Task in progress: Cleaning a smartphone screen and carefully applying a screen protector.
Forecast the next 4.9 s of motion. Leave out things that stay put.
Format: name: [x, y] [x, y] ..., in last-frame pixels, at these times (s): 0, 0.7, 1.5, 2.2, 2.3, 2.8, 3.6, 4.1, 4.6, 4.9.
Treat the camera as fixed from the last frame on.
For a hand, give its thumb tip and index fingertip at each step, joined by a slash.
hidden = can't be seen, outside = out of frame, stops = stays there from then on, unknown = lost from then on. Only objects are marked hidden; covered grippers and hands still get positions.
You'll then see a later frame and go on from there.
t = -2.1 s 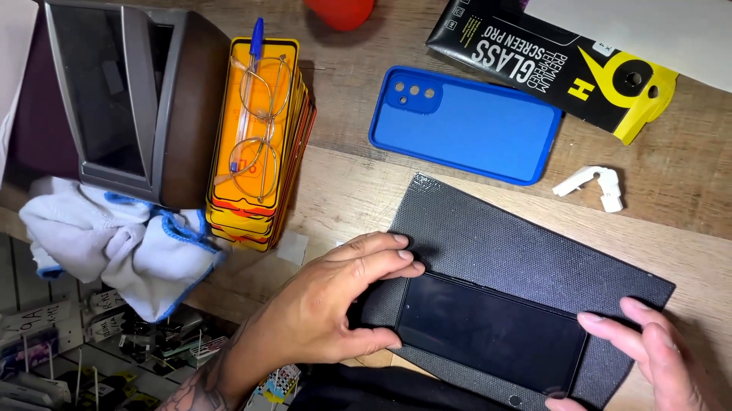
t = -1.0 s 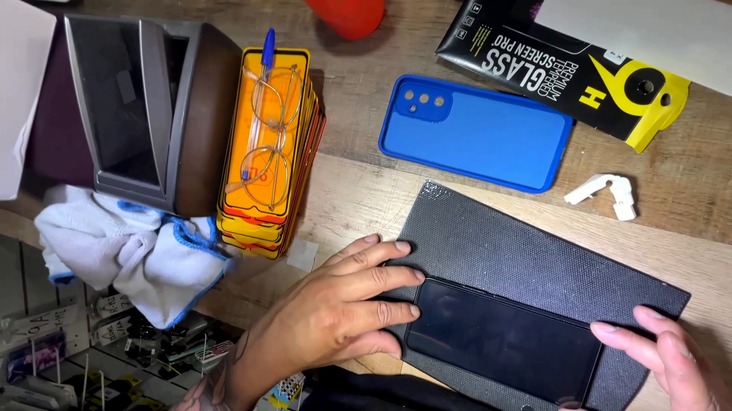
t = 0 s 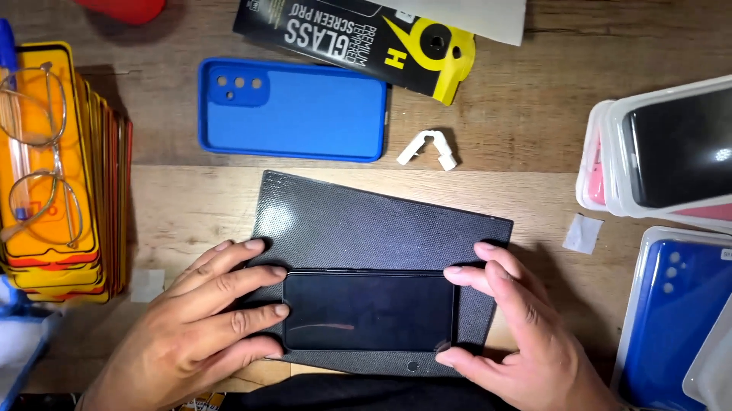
left hand: [282, 358]/[284, 316] [275, 354]/[276, 312] [278, 360]/[280, 312] [288, 362]/[284, 306] [288, 360]/[284, 299] [284, 373]/[289, 277] [289, 362]/[282, 362] [271, 380]/[257, 368] [293, 370]/[278, 354] [296, 357]/[279, 340]
right hand: [439, 349]/[488, 260] [471, 360]/[500, 248] [448, 361]/[498, 245] [443, 356]/[498, 244] [442, 355]/[497, 242] [448, 358]/[498, 243] [452, 353]/[493, 241] [453, 354]/[490, 243] [450, 351]/[487, 244] [451, 357]/[491, 241]

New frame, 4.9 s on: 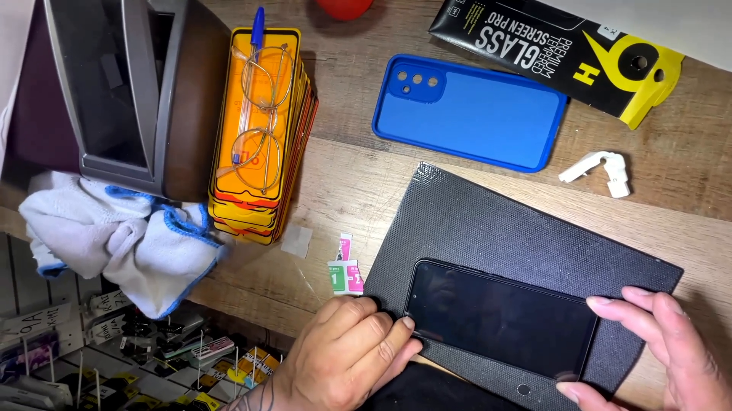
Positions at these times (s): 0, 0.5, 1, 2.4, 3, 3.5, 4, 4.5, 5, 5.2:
left hand: [420, 341]/[410, 321] [430, 315]/[425, 288] [429, 293]/[430, 273] [423, 349]/[418, 279] [424, 345]/[425, 264] [406, 338]/[406, 275] [409, 334]/[414, 283] [409, 334]/[392, 326] [416, 336]/[419, 279] [415, 336]/[421, 271]
right hand: [562, 397]/[660, 285] [558, 396]/[661, 285] [561, 390]/[647, 282] [560, 393]/[649, 284] [557, 396]/[655, 287] [558, 393]/[640, 283] [563, 395]/[652, 284] [567, 392]/[646, 284] stops

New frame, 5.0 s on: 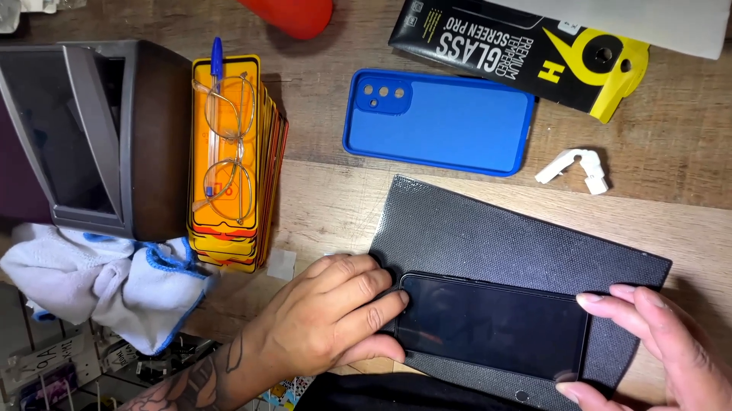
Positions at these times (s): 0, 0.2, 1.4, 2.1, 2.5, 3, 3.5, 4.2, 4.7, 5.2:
left hand: [403, 357]/[403, 296] [403, 356]/[405, 287] [401, 349]/[397, 267] [403, 351]/[399, 273] [406, 351]/[404, 274] [398, 350]/[400, 274] [399, 351]/[404, 272] [404, 353]/[404, 276] [401, 353]/[388, 313] [403, 353]/[385, 322]
right hand: [564, 397]/[636, 281] [566, 394]/[633, 277] [563, 409]/[674, 291] [566, 410]/[668, 292] [566, 407]/[669, 291] [563, 379]/[635, 291] [564, 382]/[640, 290] [572, 389]/[652, 285] [570, 392]/[661, 281] [571, 394]/[655, 276]

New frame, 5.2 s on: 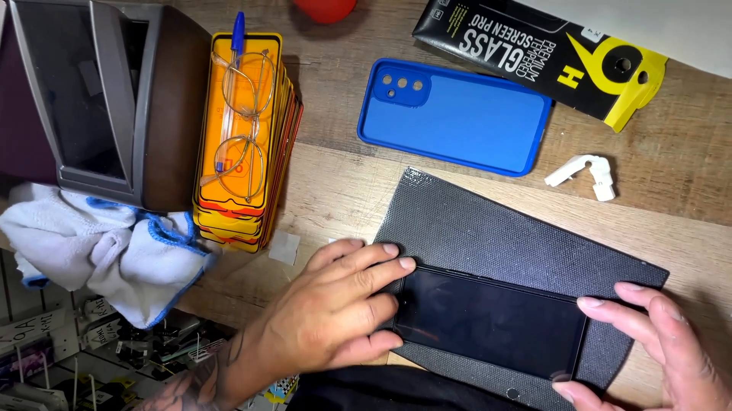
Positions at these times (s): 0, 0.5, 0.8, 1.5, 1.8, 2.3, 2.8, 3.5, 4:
glass screen protector: [489, 324] [494, 322] [496, 324] [492, 326] [498, 324] [504, 319] [502, 318] [498, 319] [495, 320]
left hand: [402, 343]/[386, 312] [405, 348]/[402, 331] [400, 339]/[404, 317] [407, 367]/[401, 335] [407, 336]/[408, 310] [415, 308]/[418, 285] [416, 297]/[417, 273] [402, 328]/[397, 290] [412, 303]/[417, 272]
right hand: [560, 396]/[655, 285] [560, 393]/[654, 282] [559, 395]/[657, 285] [558, 395]/[652, 284] [565, 402]/[656, 290] [591, 408]/[651, 308] [633, 388]/[649, 312] [588, 401]/[644, 297] [557, 384]/[653, 285]

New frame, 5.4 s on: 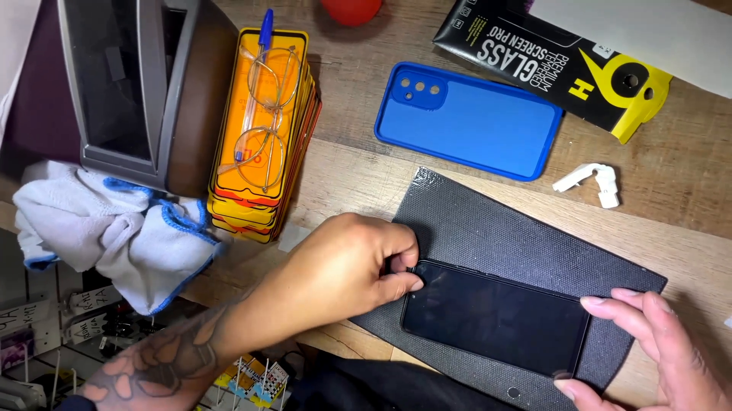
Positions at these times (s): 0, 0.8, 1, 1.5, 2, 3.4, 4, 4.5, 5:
left hand: [414, 286]/[399, 275] [405, 314]/[401, 269] [408, 314]/[407, 272] [405, 307]/[409, 255] [403, 331]/[407, 265] [404, 330]/[407, 322] [419, 323]/[418, 301] [415, 341]/[411, 315] [408, 330]/[415, 298]
right hand: [560, 387]/[646, 284] [558, 385]/[647, 285] [558, 386]/[650, 284] [560, 387]/[646, 284] [561, 387]/[646, 285] [559, 385]/[638, 282] [562, 388]/[642, 285] [562, 385]/[647, 287] [559, 379]/[589, 303]

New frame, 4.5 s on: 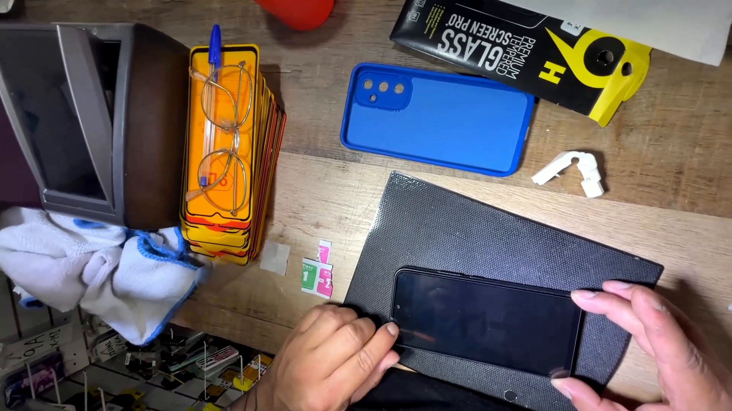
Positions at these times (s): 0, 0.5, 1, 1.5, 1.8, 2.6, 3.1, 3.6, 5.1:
black smartphone: [485, 322] [485, 322] [485, 322] [483, 322] [487, 322] [494, 321] [491, 324] [491, 322] [504, 327]
glass screen protector: [485, 323] [479, 320] [479, 320] [483, 323] [487, 322] [494, 321] [491, 325] [491, 322] [505, 328]
left hand: [397, 355]/[392, 329] [393, 342]/[396, 309] [390, 339]/[386, 293] [391, 353]/[394, 266] [386, 361]/[387, 323] [385, 335]/[412, 304] [396, 354]/[416, 326] [407, 395]/[422, 376] [443, 407]/[440, 320]
right hand: [559, 383]/[636, 280] [555, 378]/[580, 297] [555, 381]/[636, 279] [554, 385]/[648, 278] [578, 362]/[673, 283] [580, 368]/[661, 279] [571, 366]/[650, 279] [566, 363]/[653, 287] [562, 362]/[669, 294]

